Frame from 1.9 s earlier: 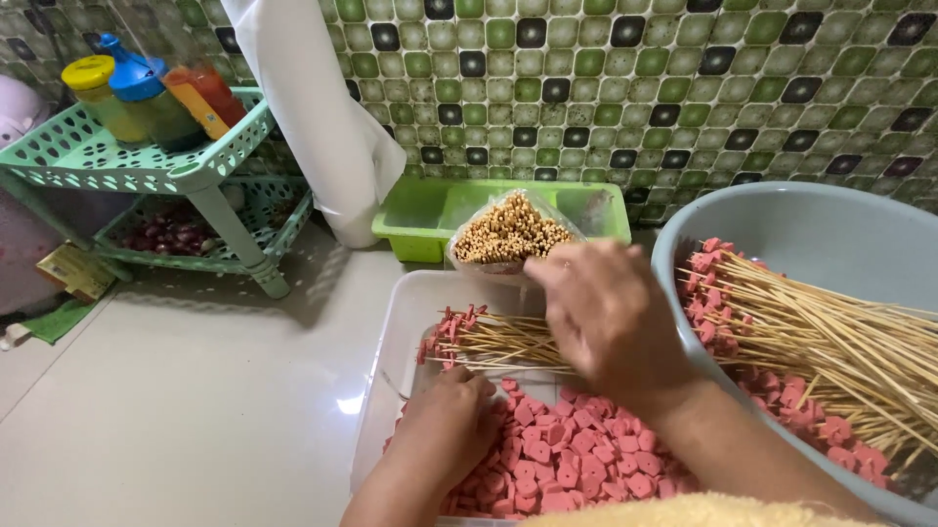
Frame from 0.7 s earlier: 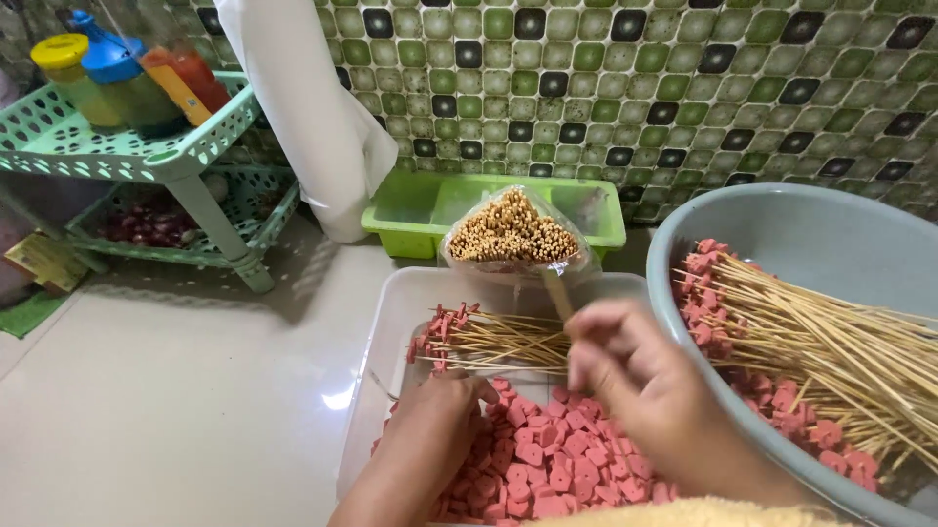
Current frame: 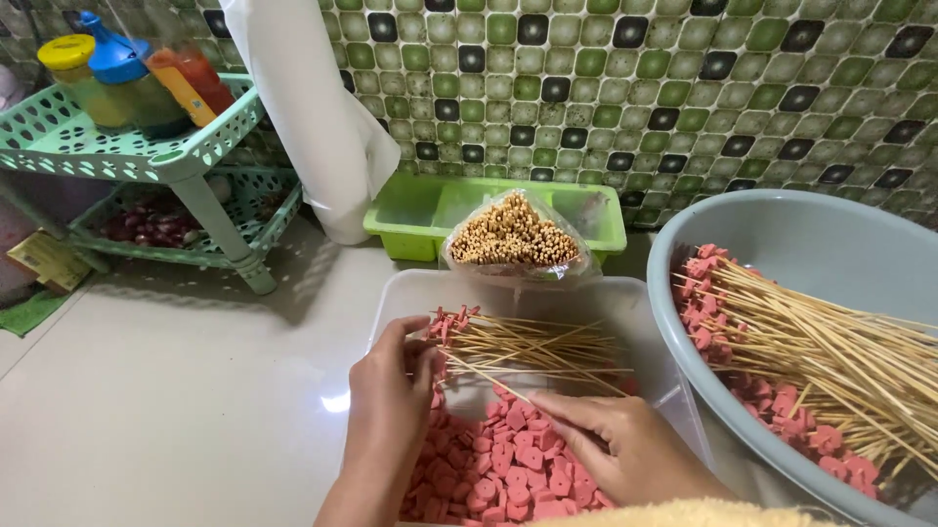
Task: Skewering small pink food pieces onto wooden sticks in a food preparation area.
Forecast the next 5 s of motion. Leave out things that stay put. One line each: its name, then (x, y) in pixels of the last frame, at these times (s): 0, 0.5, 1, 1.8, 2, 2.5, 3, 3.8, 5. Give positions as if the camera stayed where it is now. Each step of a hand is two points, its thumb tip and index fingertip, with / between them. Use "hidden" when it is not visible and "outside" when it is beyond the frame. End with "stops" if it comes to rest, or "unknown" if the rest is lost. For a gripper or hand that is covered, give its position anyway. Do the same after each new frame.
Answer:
wooden skewer: (506, 386) (508, 390) (512, 390) (524, 339) (514, 316) hidden hidden hidden hidden
pink food slice: (438, 351) (441, 348) (451, 330) (466, 303) (426, 310) hidden hidden hidden hidden
left hand: (428, 355)/(432, 324) (449, 359)/(436, 316) (456, 367)/(457, 323) (451, 351)/(442, 334) (465, 356)/(457, 367) (468, 402)/(452, 401) (431, 401)/(444, 396) (416, 404)/(436, 397) (455, 339)/(455, 307)
right hand: (555, 435)/(529, 391) (564, 439)/(533, 393) (562, 432)/(535, 395) (585, 391)/(544, 344) (600, 347)/(555, 331) (592, 359)/(558, 358) (540, 277)/(538, 259) (540, 252)/(560, 254) (557, 368)/(533, 364)

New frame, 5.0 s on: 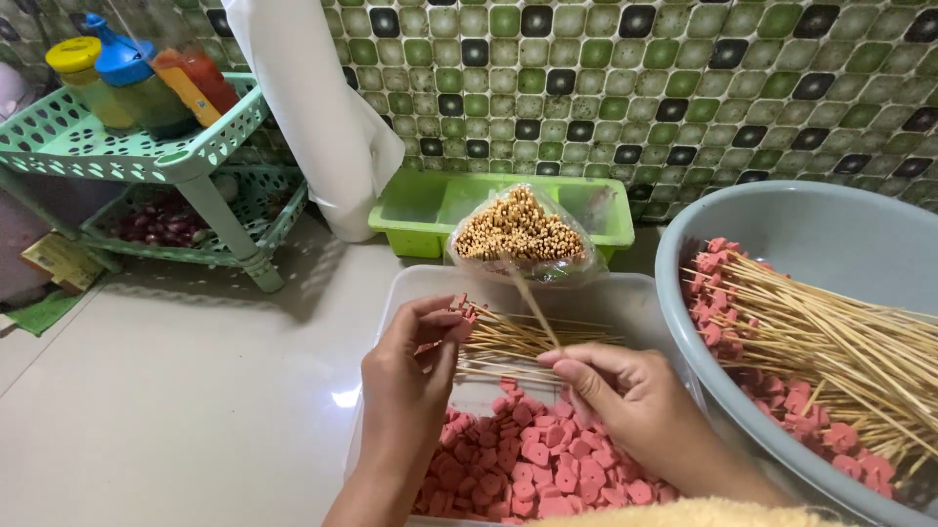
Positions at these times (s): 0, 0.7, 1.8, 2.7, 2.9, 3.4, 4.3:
wooden skewer: (538, 313) (505, 362) (520, 381) hidden hidden hidden hidden
left hand: (459, 338)/(458, 305) (445, 335)/(427, 295) (461, 342)/(450, 303) (480, 409)/(476, 404) (455, 421)/(481, 416) (443, 416)/(462, 402) (435, 416)/(461, 400)
right hand: (563, 367)/(538, 363) (546, 409)/(530, 377) (543, 409)/(529, 387) (591, 331)/(565, 346) (560, 272)/(547, 240) (569, 260)/(572, 253) unknown

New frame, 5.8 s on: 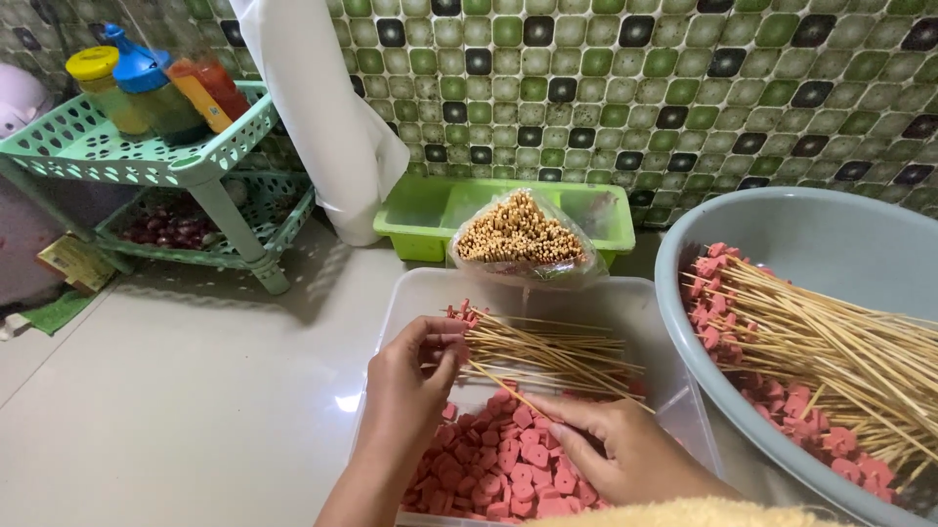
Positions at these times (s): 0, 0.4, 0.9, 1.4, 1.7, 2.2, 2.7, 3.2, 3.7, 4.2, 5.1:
wooden skewer: (513, 392) (516, 391) (522, 396) (525, 308) hidden hidden hidden hidden hidden hidden hidden
pink food slice: (459, 350) (464, 350) (466, 316) (468, 285) hidden hidden hidden hidden hidden hidden hidden
left hand: (456, 354)/(469, 332) (466, 359)/(458, 321) (478, 372)/(480, 321) (470, 377)/(478, 381) (495, 413)/(496, 410) (468, 416)/(495, 419) (455, 415)/(477, 424) (456, 410)/(475, 425) (458, 412)/(478, 421) (468, 417)/(490, 426) (478, 412)/(491, 417)
right hand: (552, 430)/(516, 385) (558, 431)/(523, 386) (556, 429)/(525, 391) (567, 343)/(542, 317) (588, 358)/(560, 360) (578, 264)/(567, 242) (560, 276)/(568, 272) (580, 313)/(574, 285) (579, 269)/(580, 256) (569, 261)/(576, 257) (586, 232)/(589, 239)

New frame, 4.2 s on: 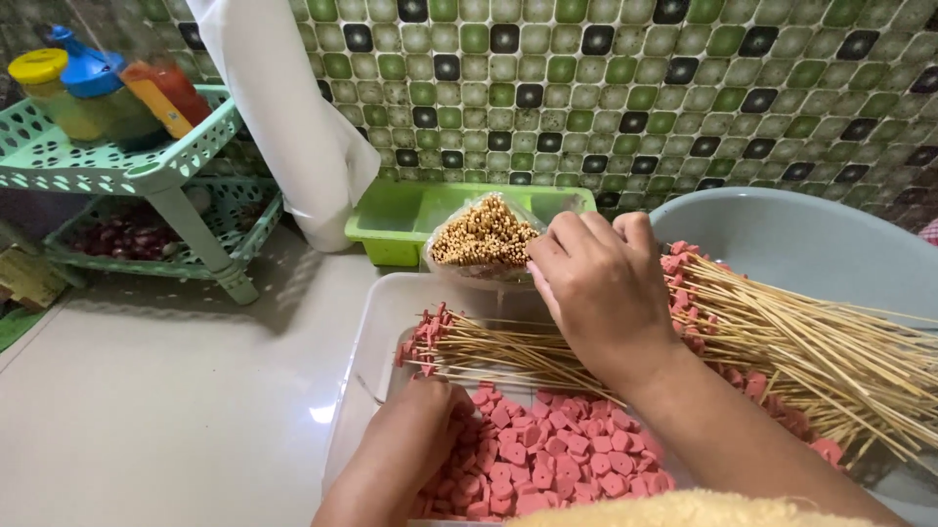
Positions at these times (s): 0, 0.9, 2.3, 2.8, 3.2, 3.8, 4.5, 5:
wooden skewer: hidden hidden (519, 330) (485, 368) (486, 374) (494, 379) hidden hidden
left hand: (444, 421)/(466, 429) (453, 416)/(467, 420) (451, 363)/(455, 332) (429, 339)/(409, 307) (420, 337)/(396, 304) (440, 356)/(426, 301) (461, 418)/(471, 417) (444, 420)/(461, 423)
right hand: (538, 263)/(544, 259) (551, 235)/(554, 241) (566, 398)/(544, 364) (552, 430)/(519, 376) (553, 431)/(517, 381) (554, 430)/(521, 378) (586, 351)/(543, 352) (535, 268)/(529, 260)

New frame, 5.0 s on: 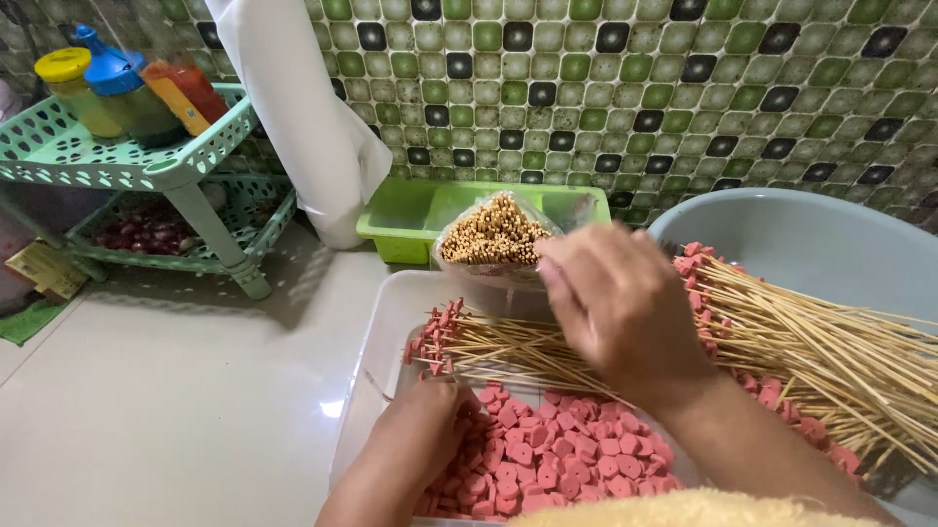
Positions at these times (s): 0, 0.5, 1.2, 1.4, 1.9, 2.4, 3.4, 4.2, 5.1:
wooden skewer: hidden hidden (698, 267) (604, 377) (522, 370) (519, 372) (496, 379) (504, 384) hidden
left hand: (452, 418)/(470, 421) (444, 419)/(466, 412) (440, 413)/(457, 395) (447, 414)/(456, 399) (467, 416)/(480, 388) (475, 407)/(491, 381) (430, 337)/(438, 335) (451, 353)/(449, 337) (480, 416)/(474, 419)
right hand: (546, 268)/(540, 260) (564, 243)/(560, 262) (803, 107)/(716, 224) (602, 332)/(597, 330) (554, 415)/(545, 406) (549, 420)/(539, 410) (552, 438)/(527, 392) (553, 432)/(529, 395) (578, 357)/(535, 337)

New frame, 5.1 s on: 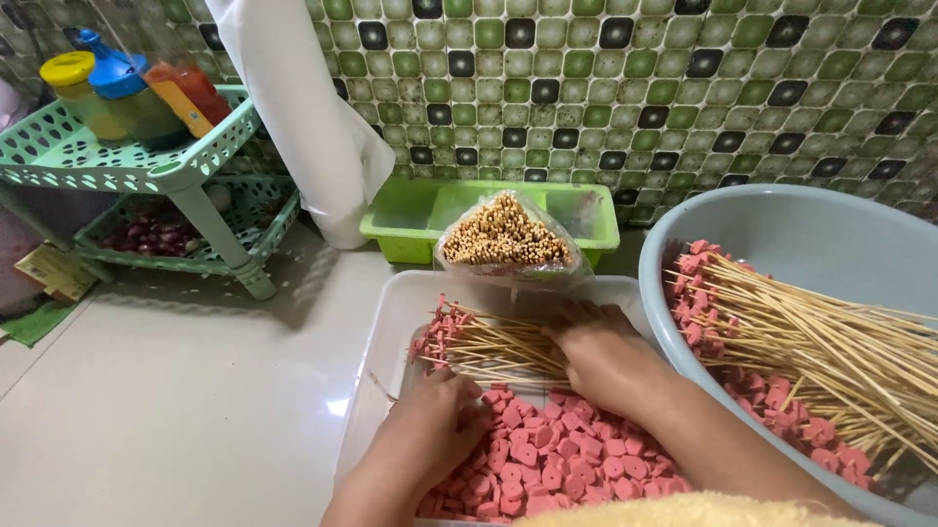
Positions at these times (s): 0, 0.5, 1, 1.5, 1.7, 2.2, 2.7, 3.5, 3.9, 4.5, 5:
wooden skewer: hidden hidden hidden (716, 216) (682, 316) (571, 368) (545, 395) (543, 381) (518, 387) (525, 390) (525, 398)
left hand: (485, 417)/(479, 419) (476, 424)/(485, 421) (447, 419)/(483, 420) (452, 416)/(481, 413) (456, 415)/(481, 412) (506, 433)/(502, 430) (489, 425)/(482, 435) (453, 369)/(472, 375) (444, 356)/(457, 378) (459, 358)/(473, 347) (457, 357)/(461, 342)
right hand: (584, 356)/(540, 336) (543, 270)/(537, 254) (566, 244)/(554, 259) outside/(837, 97) (746, 197)/(730, 166) (607, 404)/(570, 392) (581, 422)/(561, 406) (588, 418)/(563, 389) (590, 440)/(547, 394) (587, 444)/(544, 393) (589, 448)/(547, 396)

